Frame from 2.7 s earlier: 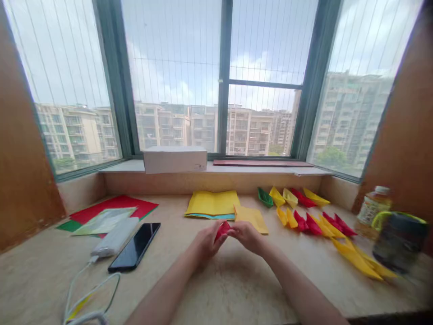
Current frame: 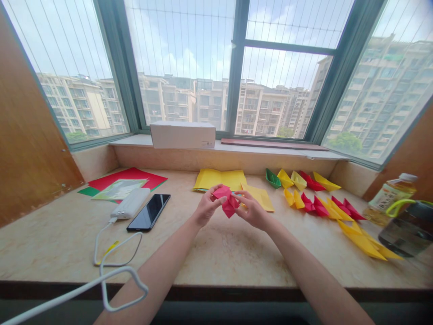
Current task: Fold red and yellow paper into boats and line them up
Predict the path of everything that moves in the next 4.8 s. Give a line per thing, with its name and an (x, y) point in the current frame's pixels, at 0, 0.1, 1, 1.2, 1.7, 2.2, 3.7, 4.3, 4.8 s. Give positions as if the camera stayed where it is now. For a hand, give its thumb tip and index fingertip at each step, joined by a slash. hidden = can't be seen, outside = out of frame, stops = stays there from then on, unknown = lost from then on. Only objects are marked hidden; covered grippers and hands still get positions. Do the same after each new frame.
red folded paper: (227, 201) (229, 200) (220, 196) (221, 196) (220, 198) (221, 200) (230, 202) (225, 200) (229, 204)
left hand: (226, 198)/(223, 186) (227, 200)/(224, 186) (212, 185)/(214, 186) (218, 188)/(220, 186) (220, 190)/(219, 189) (220, 191)/(219, 191) (232, 201)/(231, 202) (227, 196)/(226, 197) (229, 201)/(230, 202)
right hand: (235, 209)/(230, 197) (237, 208)/(230, 196) (232, 213)/(226, 198) (232, 212)/(227, 203) (233, 210)/(227, 205) (233, 207)/(230, 207) (243, 194)/(241, 195) (236, 203)/(234, 193) (237, 203)/(232, 204)

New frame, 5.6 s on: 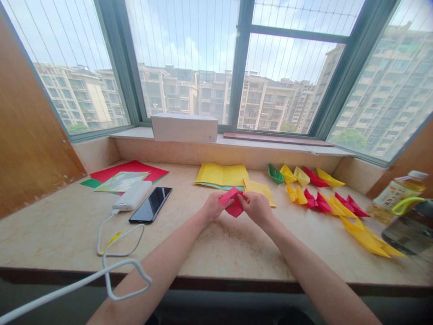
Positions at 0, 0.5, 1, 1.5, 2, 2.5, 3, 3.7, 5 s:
left hand: (237, 200)/(235, 203) (236, 196)/(235, 201) (234, 196)/(235, 197) (233, 198)/(234, 197) (234, 196)/(236, 198) (230, 192)/(229, 193) (233, 194)/(232, 197) (235, 194)/(233, 197) (237, 197)/(236, 196)
right hand: (239, 195)/(245, 205) (240, 194)/(245, 206) (237, 195)/(238, 202) (237, 195)/(239, 203) (237, 195)/(239, 202) (247, 184)/(236, 189) (236, 194)/(233, 192) (238, 191)/(236, 197) (243, 188)/(240, 192)

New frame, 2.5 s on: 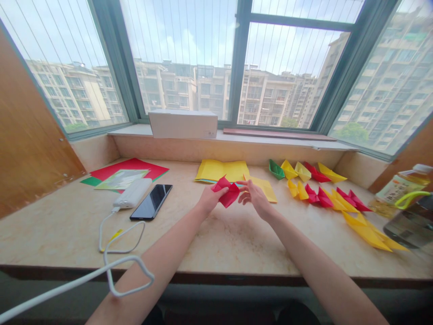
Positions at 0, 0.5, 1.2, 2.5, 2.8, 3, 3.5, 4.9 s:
left hand: (230, 189)/(229, 189) (233, 190)/(233, 193) (235, 190)/(233, 193) (237, 193)/(237, 192) (236, 191)/(236, 193) (238, 194)/(238, 195) (238, 195)/(237, 196) (231, 184)/(236, 195)
right hand: (248, 180)/(236, 185) (237, 190)/(234, 189) (238, 187)/(237, 193) (243, 184)/(240, 188) (243, 184)/(241, 188) (243, 184)/(241, 189) (245, 183)/(243, 187) (247, 181)/(241, 184)

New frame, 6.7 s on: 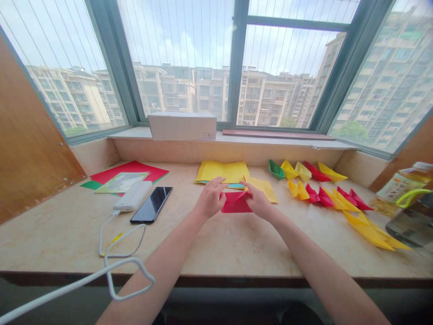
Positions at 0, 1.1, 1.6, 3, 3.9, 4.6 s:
red folded paper: (235, 202) (232, 195) stops
left hand: (223, 194)/(231, 186) (232, 195)/(235, 190) (232, 194)/(234, 190) (236, 198)/(236, 192) (235, 194)/(236, 193) (232, 188)/(233, 186)
right hand: (247, 197)/(240, 183) (246, 189)/(240, 179) (247, 192)/(237, 182) (245, 191)/(244, 192) (250, 193)/(247, 196) (236, 194)/(233, 185)

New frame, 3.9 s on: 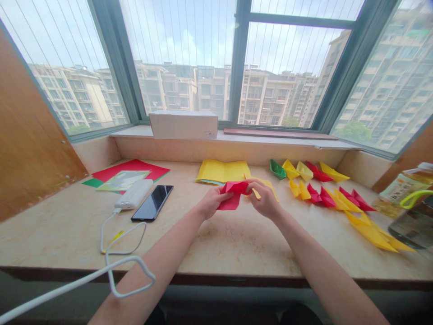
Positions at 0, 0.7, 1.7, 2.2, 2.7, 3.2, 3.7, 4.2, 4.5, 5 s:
red folded paper: (232, 194) (230, 192) (235, 195) (235, 196) (234, 195) (233, 196) (234, 194) (235, 192) (239, 189) (237, 205)
left hand: (235, 193)/(237, 192) (233, 187)/(234, 185) (238, 190)/(238, 193) (239, 190)/(239, 192) (236, 188)/(237, 188) (236, 190)/(237, 187) (228, 185)/(235, 186) (232, 183)/(233, 182) (234, 189)/(236, 188) (239, 194)/(240, 195)
right hand: (251, 193)/(248, 195) (236, 193)/(233, 185) (240, 189)/(236, 190) (239, 190)/(235, 190) (239, 189)/(234, 187) (245, 192)/(236, 183) (248, 190)/(238, 185) (248, 188)/(239, 183) (247, 185)/(245, 175) (240, 195)/(237, 187)

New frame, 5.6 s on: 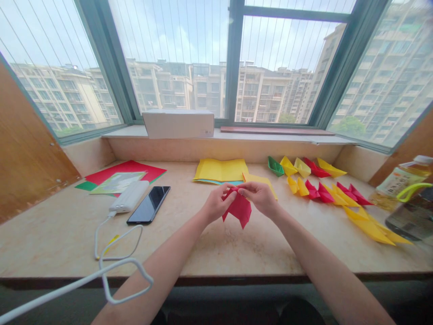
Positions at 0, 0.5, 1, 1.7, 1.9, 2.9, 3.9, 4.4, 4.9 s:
red folded paper: (238, 207) (239, 209) (239, 209) (239, 210) (239, 210) (240, 208) (238, 200) (227, 189) (228, 191)
left hand: (239, 194)/(238, 192) (239, 192)/(239, 194) (240, 193)/(239, 195) (240, 194)/(240, 195) (240, 194)/(239, 196) (237, 189)/(240, 195) (239, 192)/(240, 195) (225, 181)/(225, 186) (225, 182)/(224, 187)
right hand: (239, 191)/(236, 189) (239, 189)/(236, 191) (240, 188)/(240, 193) (240, 189)/(241, 195) (241, 187)/(240, 193) (244, 184)/(245, 193) (251, 178)/(246, 182) (239, 200)/(234, 190) (241, 200)/(234, 191)

